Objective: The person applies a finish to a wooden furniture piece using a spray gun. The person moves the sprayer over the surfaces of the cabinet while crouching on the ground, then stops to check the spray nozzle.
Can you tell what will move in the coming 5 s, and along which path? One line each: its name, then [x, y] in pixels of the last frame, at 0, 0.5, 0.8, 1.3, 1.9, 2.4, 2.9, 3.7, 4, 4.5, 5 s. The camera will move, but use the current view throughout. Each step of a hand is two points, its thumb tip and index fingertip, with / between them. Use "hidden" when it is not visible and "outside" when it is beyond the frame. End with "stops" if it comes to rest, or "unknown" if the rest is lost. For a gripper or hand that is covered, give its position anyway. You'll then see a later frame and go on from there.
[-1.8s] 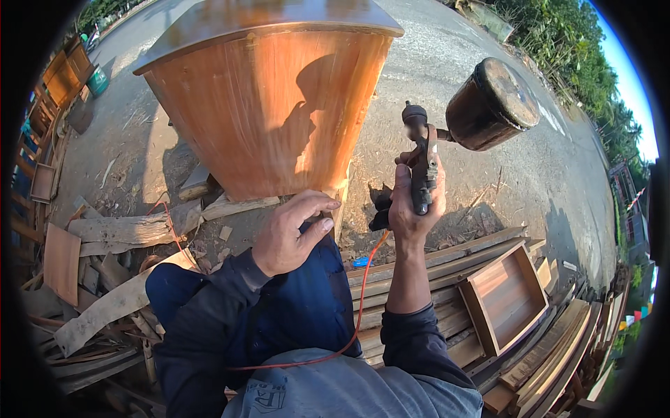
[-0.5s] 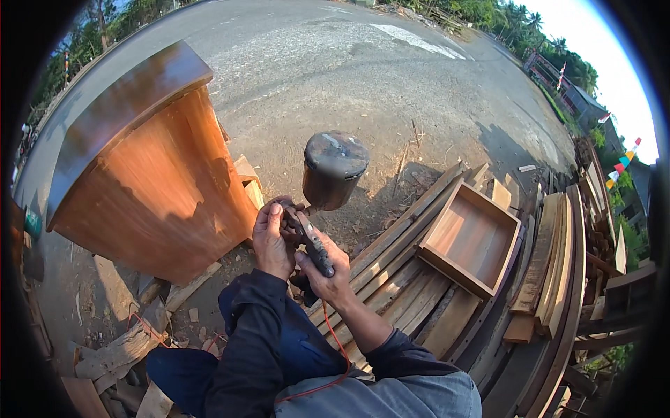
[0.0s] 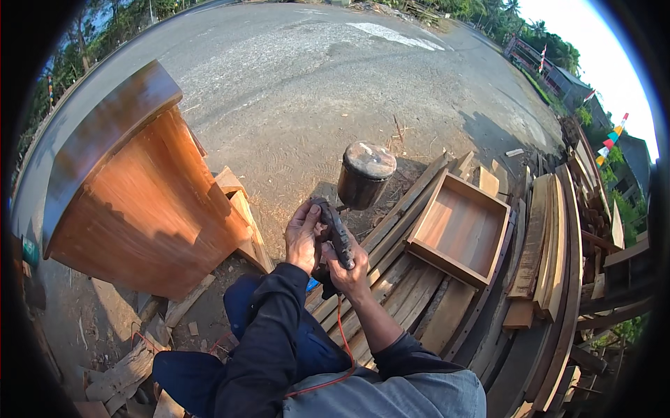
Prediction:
spray gun with metal paint cup: [335, 222] [334, 221] [330, 222] [329, 223] [278, 227] [239, 161] [235, 170] [267, 240] [270, 256] [249, 237] [215, 179]
left hand: [315, 207]/[317, 198] [314, 204]/[317, 195] [312, 206]/[315, 198] [310, 207]/[312, 198] [193, 237]/[197, 234] [115, 325]/[109, 321] [117, 333]/[115, 328] [114, 343]/[112, 340] [118, 339]/[116, 336] [148, 322]/[147, 316] [156, 332]/[150, 323]
right hand: [324, 247]/[334, 223] [325, 243]/[332, 222] [323, 244]/[331, 220] [322, 247]/[330, 223] [273, 251]/[280, 221] [232, 197]/[242, 160] [231, 195]/[235, 170] [268, 255]/[269, 239] [270, 268]/[271, 254] [250, 251]/[250, 236] [210, 207]/[215, 180]

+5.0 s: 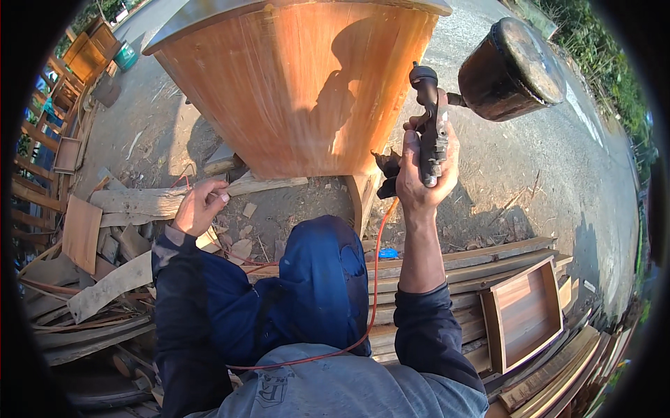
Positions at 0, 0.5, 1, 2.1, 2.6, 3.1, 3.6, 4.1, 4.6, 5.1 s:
spray gun with metal paint cup: [434, 115] [406, 127] [383, 171] [391, 174] [416, 135] [388, 164] [399, 174] [393, 177] [375, 184] [416, 136]
left hand: [224, 199]/[223, 186] [216, 207]/[216, 192] [213, 209]/[213, 196] [223, 207]/[221, 195] [222, 210]/[219, 198] [366, 218]/[393, 200] [410, 243]/[438, 239] [399, 247]/[424, 244] [376, 259]/[424, 245] [207, 198]/[198, 166]
right hand: [407, 136]/[433, 116] [392, 146]/[408, 129] [375, 186]/[385, 173] [379, 191]/[389, 178] [400, 154]/[410, 141] [373, 196]/[393, 165] [379, 223]/[413, 180] [372, 233]/[377, 207] [362, 226]/[383, 193] [391, 159]/[415, 135]

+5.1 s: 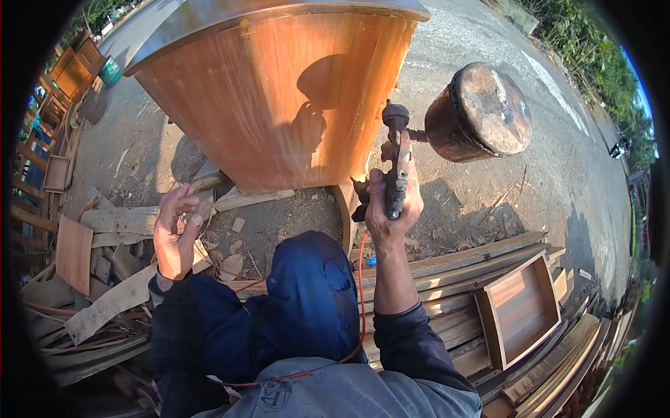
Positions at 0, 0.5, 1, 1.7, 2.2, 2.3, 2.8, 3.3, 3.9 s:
spray gun with metal paint cup: [400, 146] [372, 164] [354, 202] [353, 184] [382, 120] [381, 123] [348, 182] [344, 217] [337, 175]
left hand: [195, 217]/[185, 186] [204, 219]/[200, 193] [269, 233]/[275, 214] [229, 236]/[227, 214] [210, 234]/[207, 214] [209, 234]/[206, 215] [223, 234]/[222, 217] [216, 235]/[213, 218] [206, 230]/[203, 213]
right hand: [376, 170]/[399, 146] [357, 187]/[371, 170] [348, 215]/[355, 204] [347, 200]/[354, 188] [357, 148]/[368, 129] [355, 150]/[366, 130] [343, 199]/[350, 186] [339, 228]/[343, 218] [332, 197]/[340, 178]

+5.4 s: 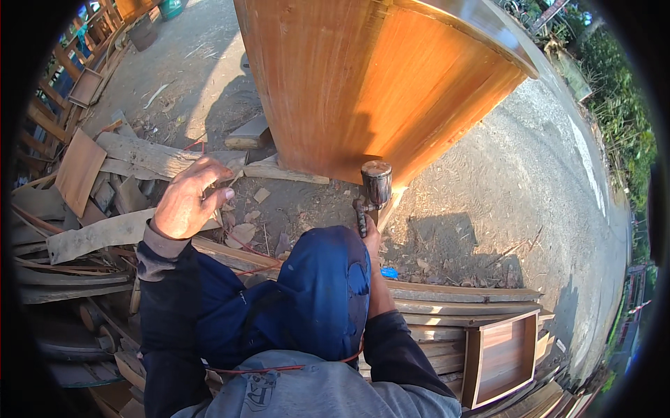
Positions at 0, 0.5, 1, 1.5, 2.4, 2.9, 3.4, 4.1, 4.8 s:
spray gun with metal paint cup: [362, 209] [376, 175] [458, 113] [377, 159] [345, 201] [387, 130] [376, 118] [331, 192] [321, 150]
left hand: [227, 193]/[226, 173] [224, 189]/[223, 169] [221, 186]/[217, 168] [213, 188]/[209, 170] [206, 192]/[203, 174] [201, 192]/[198, 174] [196, 197]/[191, 178] [187, 203]/[183, 186] [194, 191]/[192, 174]
right hand: [357, 225]/[363, 214] [367, 196]/[376, 179] [421, 138]/[438, 118] [369, 180]/[379, 164] [341, 217]/[347, 203] [369, 158]/[384, 135] [356, 144]/[372, 122] [328, 208]/[334, 193] [315, 177]/[323, 152]

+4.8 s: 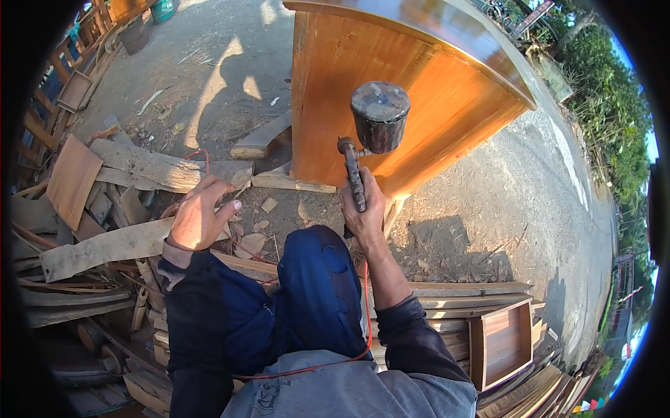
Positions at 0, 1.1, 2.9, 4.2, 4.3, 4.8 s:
spray gun with metal paint cup: [353, 165] [334, 176] [326, 126] [364, 215] [381, 221] [426, 224]
left hand: [233, 205]/[229, 187] [232, 207]/[225, 190] [225, 208]/[217, 192] [224, 212]/[221, 198] [231, 209]/[227, 195] [250, 203]/[248, 189]
right hand: [347, 190]/[355, 167] [333, 195]/[339, 177] [318, 156]/[327, 133] [356, 236]/[365, 219] [374, 233]/[384, 223] [415, 230]/[424, 224]

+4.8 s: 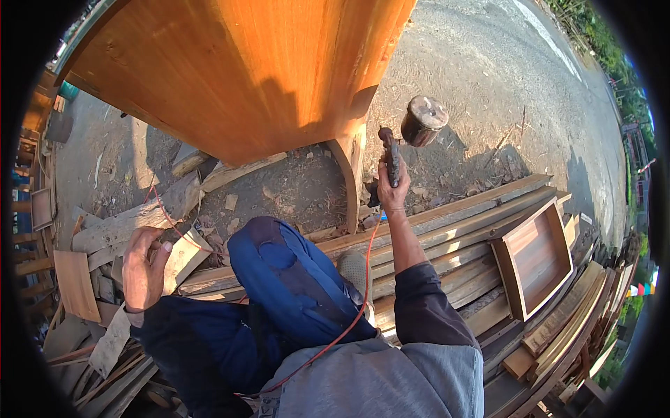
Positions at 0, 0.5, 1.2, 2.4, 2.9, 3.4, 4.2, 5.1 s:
spray gun with metal paint cup: [393, 153] [383, 156] [414, 142] [388, 145] [402, 175] [442, 170] [504, 194] [482, 193]
left hand: [164, 248]/[158, 234] [179, 235]/[175, 221] [157, 222]/[146, 203] [184, 196]/[180, 180] [212, 184]/[211, 167] [472, 260]/[508, 253] [503, 275]/[548, 276] [497, 275]/[538, 274]
right hand: [382, 165]/[391, 153] [380, 165]/[385, 154] [406, 155]/[412, 140] [376, 154]/[389, 147] [388, 195]/[388, 182] [431, 226]/[446, 199] [468, 254]/[482, 230] [455, 255]/[479, 224]

